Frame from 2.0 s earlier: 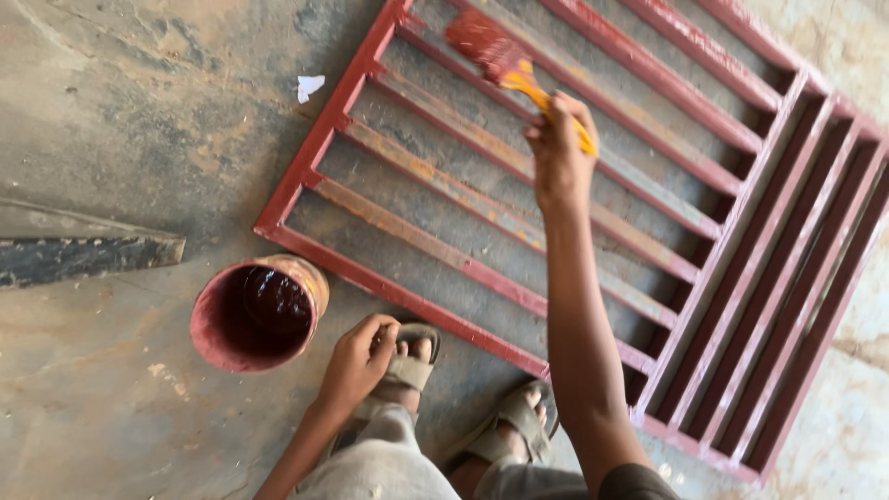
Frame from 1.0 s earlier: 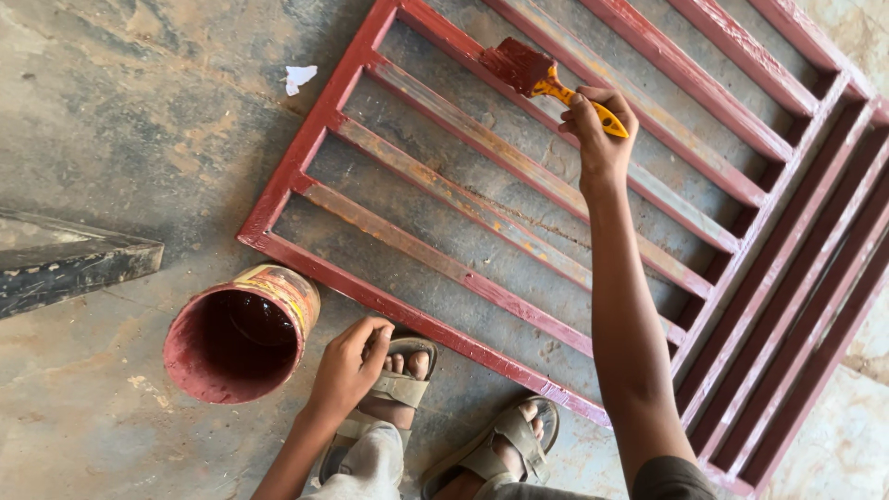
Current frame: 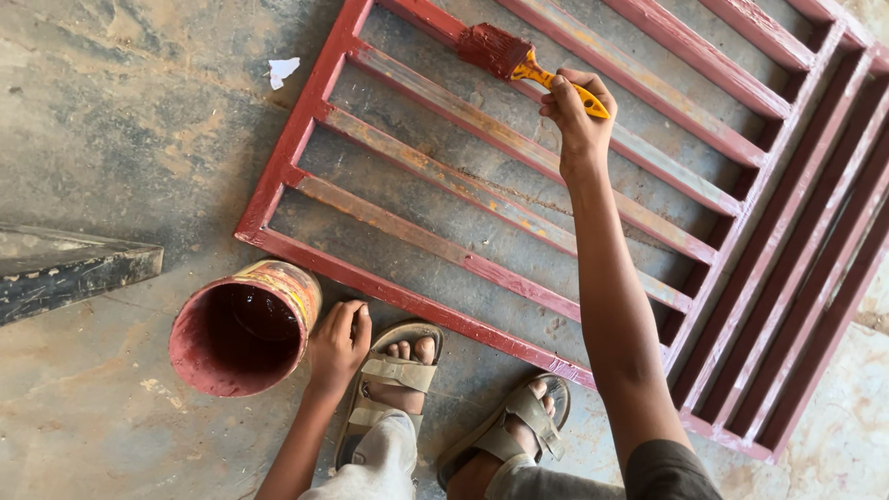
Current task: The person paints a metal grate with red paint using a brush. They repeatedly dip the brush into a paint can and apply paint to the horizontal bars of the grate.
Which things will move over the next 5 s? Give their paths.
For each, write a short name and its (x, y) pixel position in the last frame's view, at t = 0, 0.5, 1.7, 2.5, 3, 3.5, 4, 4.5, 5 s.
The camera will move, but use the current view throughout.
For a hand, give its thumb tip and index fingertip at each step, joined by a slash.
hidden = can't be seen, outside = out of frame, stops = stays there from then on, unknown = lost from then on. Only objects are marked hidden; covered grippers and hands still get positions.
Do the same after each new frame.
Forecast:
paintbrush with yellow handle: (529, 69) (579, 114) (556, 144) (481, 108) (525, 143) (528, 141) (584, 169) (597, 192) (609, 200)
left hand: (363, 308)/(361, 305) (352, 306)/(352, 304) (353, 310)/(352, 308) (355, 308)/(352, 306) (352, 309)/(351, 307) (350, 310)/(349, 308) (349, 310)/(347, 309) (347, 312)/(345, 312) (343, 314)/(341, 312)
right hand: (560, 78)/(558, 79) (606, 123)/(605, 122) (564, 179)/(562, 162) (476, 143)/(476, 128) (516, 179)/(518, 165) (521, 173)/(524, 162) (571, 198)/(574, 185) (589, 226)/(591, 211) (597, 239)/(600, 215)

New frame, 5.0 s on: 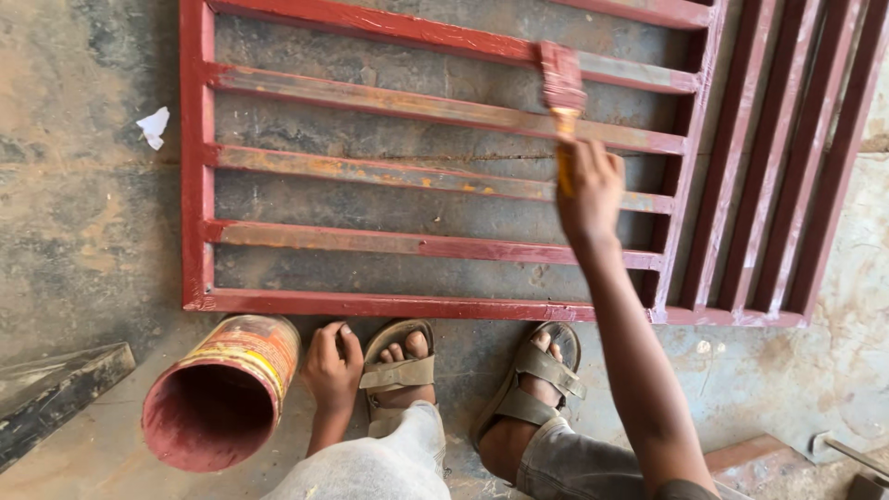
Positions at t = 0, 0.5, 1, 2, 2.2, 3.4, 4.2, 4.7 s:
paintbrush with yellow handle: (564, 118) (558, 117) (643, 121) (592, 123) (611, 123) (679, 121) (671, 124) (630, 120)
right hand: (565, 163)/(559, 138) (559, 163)/(557, 141) (634, 156)/(633, 146) (591, 162)/(594, 148) (602, 160)/(608, 147) (658, 160)/(665, 150) (666, 156)/(671, 145) (619, 146)/(625, 144)

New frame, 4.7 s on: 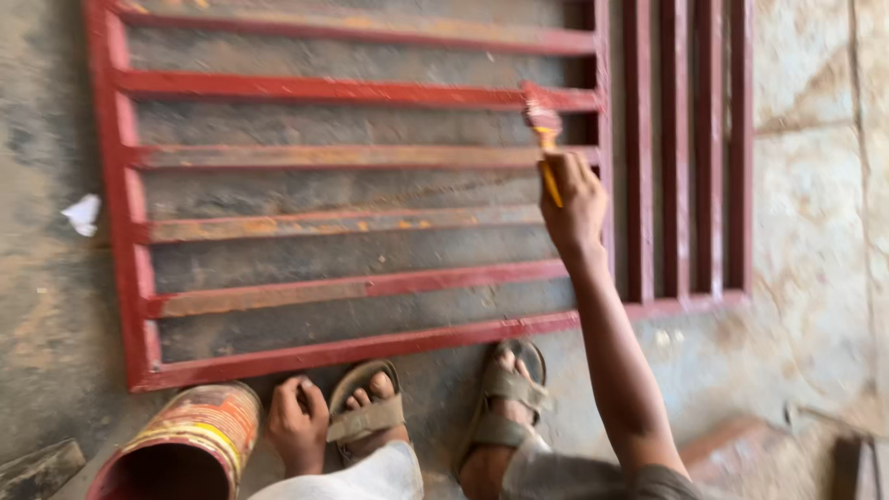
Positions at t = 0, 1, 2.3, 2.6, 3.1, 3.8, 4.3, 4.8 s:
paintbrush with yellow handle: (546, 139) (472, 71) (568, 68) (593, 84) (612, 90) (600, 88) (589, 91) (551, 74)
right hand: (542, 163)/(546, 161) (472, 104)/(475, 92) (603, 61)/(597, 66) (628, 80)/(620, 81) (647, 87)/(636, 88) (633, 89)/(621, 88) (621, 86)/(609, 85) (578, 77)/(566, 75)

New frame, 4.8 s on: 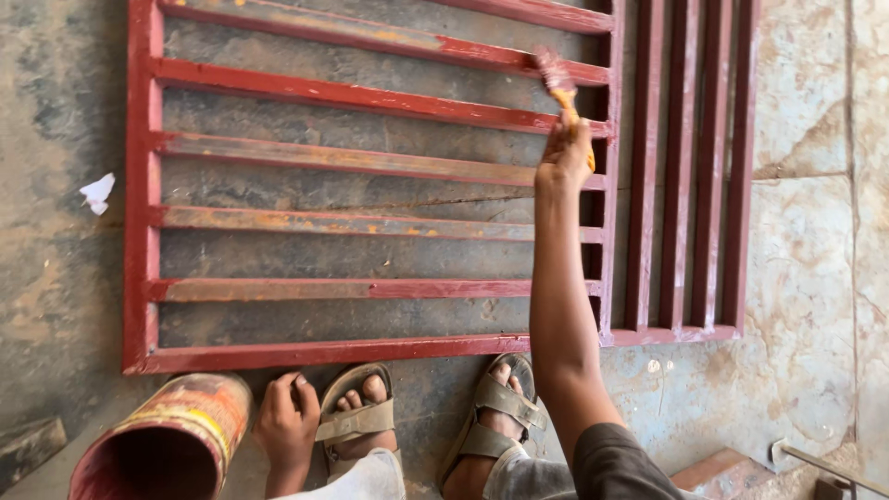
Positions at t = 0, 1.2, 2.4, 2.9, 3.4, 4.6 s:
paintbrush with yellow handle: (564, 100) (576, 111) (475, 89) (483, 75) (481, 86) (376, 73)
left hand: (299, 378)/(296, 377) (310, 373)/(308, 371) (312, 367)/(311, 366) (312, 364)/(310, 363) (313, 361)/(312, 362) (322, 363)/(321, 362)
right hand: (590, 105)/(578, 102) (609, 115)/(596, 109) (507, 86)/(503, 86) (514, 83)/(507, 81) (510, 91)/(506, 89) (385, 106)/(376, 86)

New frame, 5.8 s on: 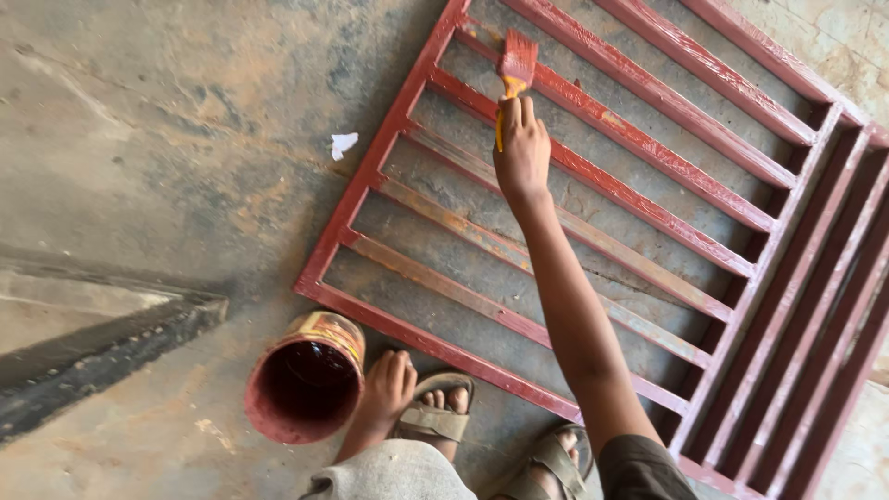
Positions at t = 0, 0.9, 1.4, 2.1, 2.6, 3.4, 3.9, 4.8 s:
paintbrush with yellow handle: (511, 87) (466, 65) (501, 85) (514, 77) (562, 83) (570, 87) (543, 96) (562, 100)
right hand: (504, 127)/(504, 107) (466, 91)/(460, 68) (504, 117)/(505, 105) (521, 101)/(520, 85) (561, 105)/(565, 92) (571, 120)/(576, 108) (546, 122)/(548, 108) (557, 126)/(565, 115)

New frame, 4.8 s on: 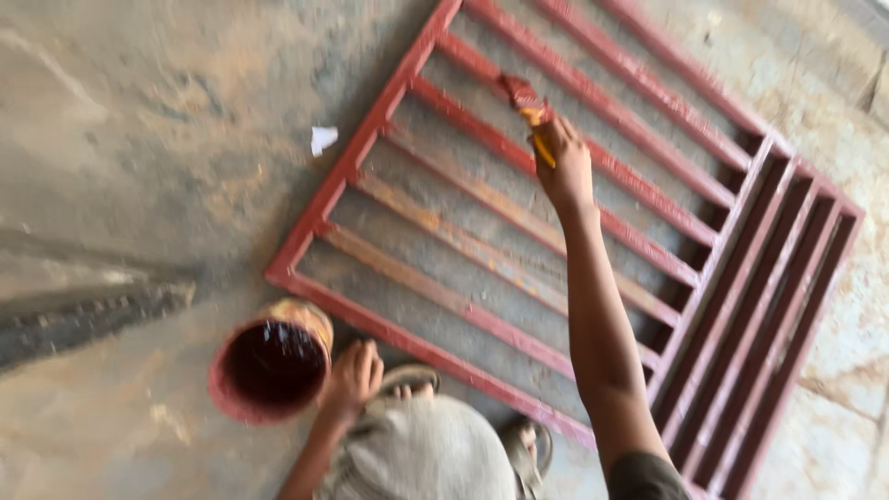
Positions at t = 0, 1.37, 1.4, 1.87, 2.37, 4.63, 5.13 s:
paintbrush with yellow handle: (532, 117) (568, 174) (563, 174) (581, 178) (616, 197) hidden (656, 249)
left hand: (375, 353)/(373, 345) (360, 352)/(361, 350) (359, 352)/(361, 349) (361, 355)/(362, 351) (359, 359)/(360, 355) (337, 357)/(339, 354) (329, 349)/(330, 344)
right hand: (527, 140)/(534, 130) (558, 190)/(565, 185) (556, 190)/(563, 185) (617, 181)/(612, 180) (647, 199)/(644, 196) unknown

